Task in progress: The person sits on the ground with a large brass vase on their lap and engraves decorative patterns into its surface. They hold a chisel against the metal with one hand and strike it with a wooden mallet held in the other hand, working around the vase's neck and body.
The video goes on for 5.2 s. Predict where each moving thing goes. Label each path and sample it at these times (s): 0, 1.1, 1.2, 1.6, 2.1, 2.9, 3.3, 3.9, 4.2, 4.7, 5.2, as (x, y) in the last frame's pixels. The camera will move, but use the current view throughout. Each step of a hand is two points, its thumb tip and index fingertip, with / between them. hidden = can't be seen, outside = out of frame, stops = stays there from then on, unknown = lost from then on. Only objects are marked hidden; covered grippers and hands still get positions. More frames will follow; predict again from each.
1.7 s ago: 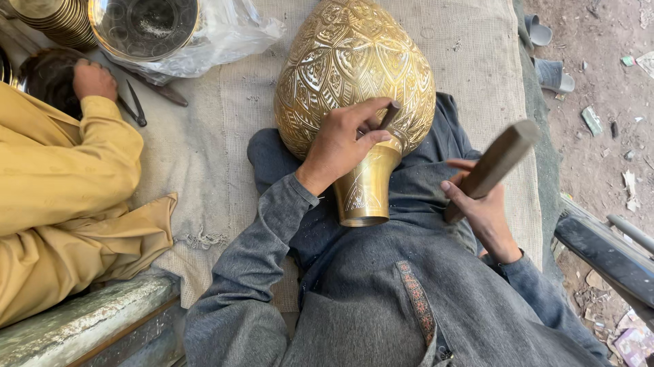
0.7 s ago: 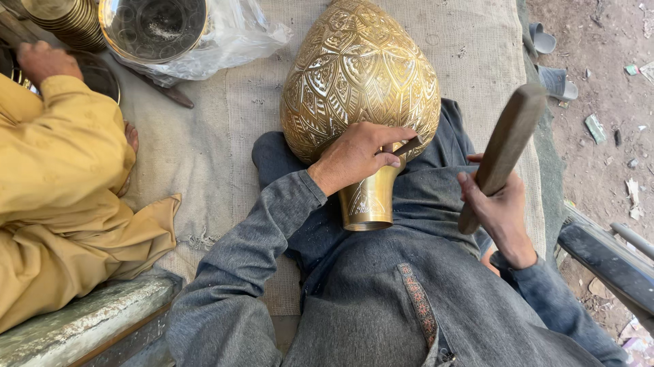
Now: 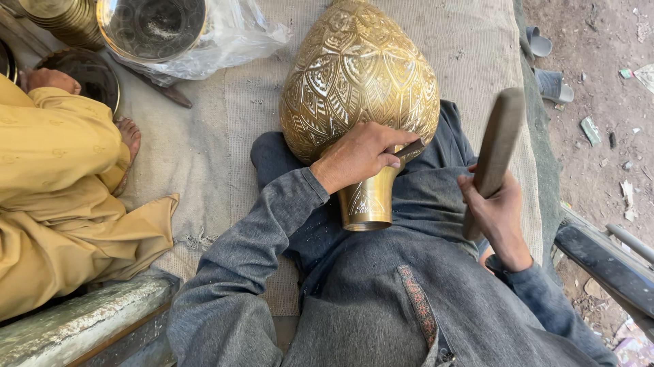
small metal chisel: (407, 151) (399, 149) (399, 148) (386, 136) (388, 138) (367, 140) (367, 140) (370, 136) (377, 136) (385, 139) (374, 136)
flat wooden mallet stick: (495, 159) (497, 148) (473, 166) (459, 157) (477, 146) (450, 90) (474, 103) (462, 136) (460, 133) (472, 131) (493, 129)
left hand: (402, 164)/(419, 136) (395, 164)/(410, 133) (394, 165)/(407, 134) (387, 155)/(391, 119) (389, 152)/(392, 119) (378, 150)/(362, 122) (379, 150)/(363, 125) (379, 149)/(370, 119) (384, 152)/(380, 122) (388, 154)/(392, 119) (382, 151)/(373, 120)
right hand: (460, 176)/(471, 169) (462, 170)/(475, 157) (458, 182)/(474, 164) (451, 182)/(468, 133) (464, 169)/(464, 124) (444, 125)/(432, 60) (446, 126)/(433, 82) (448, 156)/(457, 97) (451, 153)/(471, 104) (454, 159)/(474, 106) (469, 148)/(455, 107)

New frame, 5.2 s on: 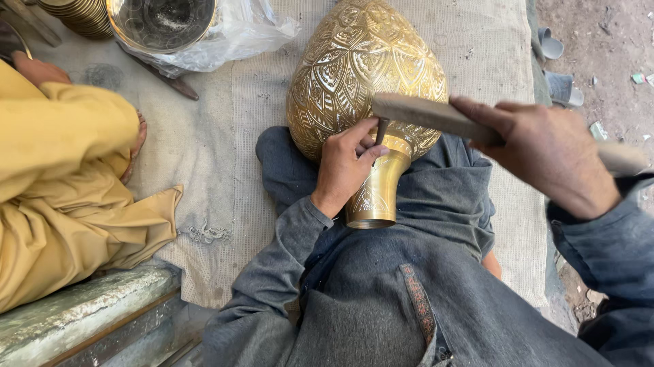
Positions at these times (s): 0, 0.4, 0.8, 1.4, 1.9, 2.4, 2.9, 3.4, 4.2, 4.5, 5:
small metal chisel: (380, 135) (370, 139) (388, 138) (404, 148) (400, 147) (397, 143) (391, 144) (382, 139) (373, 136) (366, 138) (362, 144)
flat wooden mallet stick: (501, 131) (469, 100) (486, 117) (500, 162) (506, 146) (487, 156) (498, 152) (477, 131) (467, 80) (480, 101) (484, 79)
left hand: (388, 149)/(379, 118) (382, 149)/(368, 121) (394, 153)/(391, 119) (398, 164)/(414, 132) (399, 163)/(411, 129) (395, 160)/(405, 126) (392, 160)/(395, 129) (387, 154)/(387, 121) (384, 149)/(373, 118) (378, 148)/(364, 123) (376, 152)/(357, 129)
right hand: (476, 149)/(463, 107) (462, 129)/(444, 95) (473, 149)/(481, 84) (476, 187)/(494, 154) (478, 174)/(496, 143) (470, 182)/(476, 136) (476, 181)/(478, 133) (463, 156)/(468, 99) (447, 105)/(457, 39) (447, 125)/(423, 91) (451, 110)/(416, 81)

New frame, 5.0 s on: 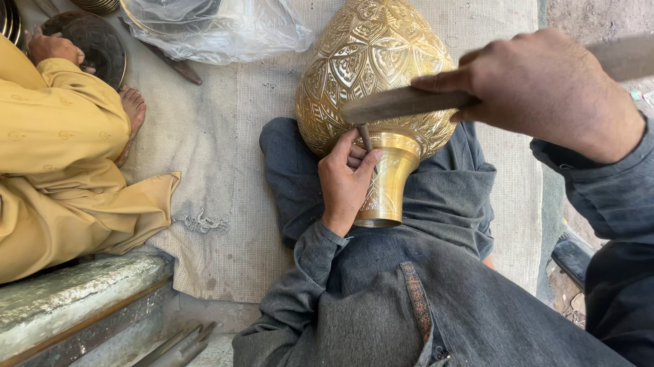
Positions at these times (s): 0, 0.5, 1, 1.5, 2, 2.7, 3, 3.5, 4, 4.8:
small metal chisel: (367, 142) (326, 143) (340, 144) (326, 145) (326, 151) (332, 153) (331, 152) (332, 145) (339, 139) (358, 140)
flat wooden mallet stick: (496, 85) (486, 79) (430, 76) (384, 64) (345, 61) (336, 62) (350, 69) (370, 55) (450, 48) (457, 79)
left hand: (380, 151)/(362, 126) (339, 146)/(321, 129) (352, 148)/(343, 126) (339, 146)/(321, 133) (339, 150)/(326, 144) (344, 150)/(330, 145) (344, 150)/(331, 145) (344, 146)/(330, 135) (354, 141)/(341, 124) (366, 150)/(362, 128)
right hand: (460, 114)/(427, 82) (447, 100)/(415, 57) (422, 103)/(392, 45) (341, 86)/(295, 71) (313, 117)/(294, 116) (316, 120)/(302, 115) (320, 120)/(307, 114) (345, 82)/(300, 80) (406, 73)/(356, 78) (442, 116)/(423, 46)

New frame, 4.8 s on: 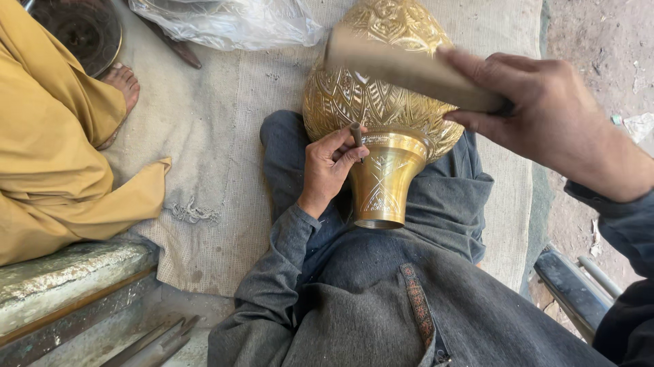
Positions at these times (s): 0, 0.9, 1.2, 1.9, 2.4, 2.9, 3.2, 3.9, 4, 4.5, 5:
small metal chisel: (359, 140) (340, 141) (344, 138) (353, 141) (337, 149) (336, 154) (338, 151) (344, 150) (343, 149) (345, 144) (356, 140)
flat wooden mallet stick: (470, 87) (440, 60) (427, 61) (456, 74) (411, 56) (392, 59) (406, 63) (436, 65) (412, 65) (442, 59) (473, 70)
left hand: (366, 150)/(363, 128) (353, 143)/(338, 125) (357, 142)/(346, 122) (364, 147)/(357, 125) (349, 152)/(334, 138) (350, 153)/(335, 147) (352, 152)/(336, 143) (355, 153)/(343, 139) (357, 153)/(342, 138) (358, 148)/(345, 128) (368, 147)/(359, 125)
right hand: (451, 122)/(440, 51) (388, 73)/(343, 63) (385, 90)/(345, 42) (431, 105)/(401, 46) (385, 92)/(339, 85) (358, 109)/(352, 101) (361, 90)/(340, 83) (410, 102)/(391, 91) (374, 100)/(351, 72) (399, 92)/(337, 52) (432, 114)/(388, 52)

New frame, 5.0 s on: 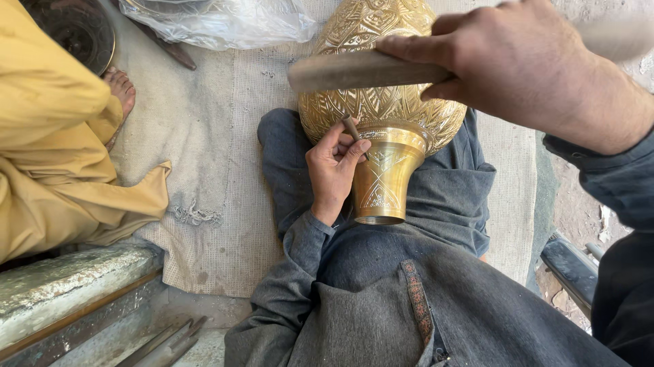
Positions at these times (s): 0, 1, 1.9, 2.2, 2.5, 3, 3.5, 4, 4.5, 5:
small metal chisel: (355, 135) (371, 142) (349, 140) (355, 137) (366, 140) (369, 140) (346, 146) (343, 151) (348, 148) (350, 149)
flat wooden mallet stick: (470, 58) (505, 135) (440, 55) (479, 90) (491, 108) (477, 101) (431, 68) (425, 73) (454, 65) (441, 65)
left hand: (367, 141)/(358, 119) (379, 155)/(373, 125) (361, 145)/(346, 123) (367, 145)/(352, 118) (374, 150)/(365, 119) (378, 153)/(372, 124) (359, 151)/(346, 133) (358, 152)/(338, 139) (363, 153)/(345, 135) (364, 154)/(349, 136)
right hand: (430, 105)/(382, 43) (474, 166)/(451, 118) (408, 89)/(375, 45) (443, 116)/(401, 75) (454, 141)/(424, 94) (439, 129)/(415, 88) (392, 111)/(352, 70) (382, 118)/(380, 84) (412, 115)/(392, 82) (397, 112)/(350, 60)

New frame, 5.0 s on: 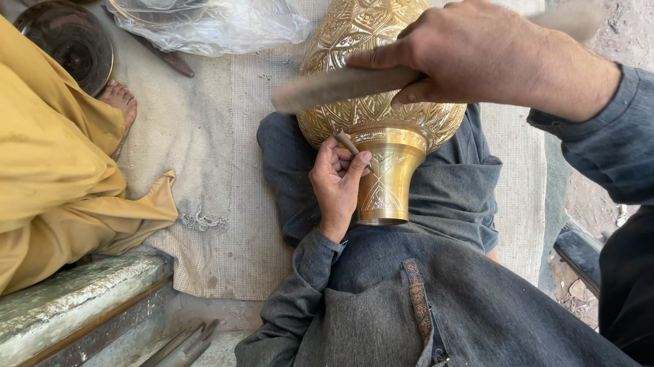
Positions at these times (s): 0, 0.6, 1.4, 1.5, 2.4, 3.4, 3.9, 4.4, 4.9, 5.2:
small metal chisel: (352, 148) (350, 145) (364, 138) (365, 138) (385, 143) (372, 138) (383, 135) (390, 142) (371, 142) (357, 146)
flat wooden mallet stick: (439, 59) (489, 66) (498, 77) (475, 75) (504, 115) (492, 88) (486, 99) (503, 133) (503, 86) (459, 73)
left hand: (366, 152)/(350, 134) (364, 151)/(349, 129) (377, 150)/(363, 121) (376, 149)/(363, 118) (388, 159)/(385, 124) (380, 150)/(371, 118) (389, 152)/(383, 119) (391, 159)/(391, 126) (381, 153)/(368, 124) (373, 153)/(352, 132)
right hand: (396, 109)/(345, 60) (448, 113)/(402, 72) (475, 115)/(435, 67) (456, 110)/(426, 39) (485, 151)/(487, 85) (473, 127)/(488, 56) (472, 132)/(470, 71) (478, 160)/(468, 114) (474, 120)/(453, 78) (435, 104)/(395, 49)

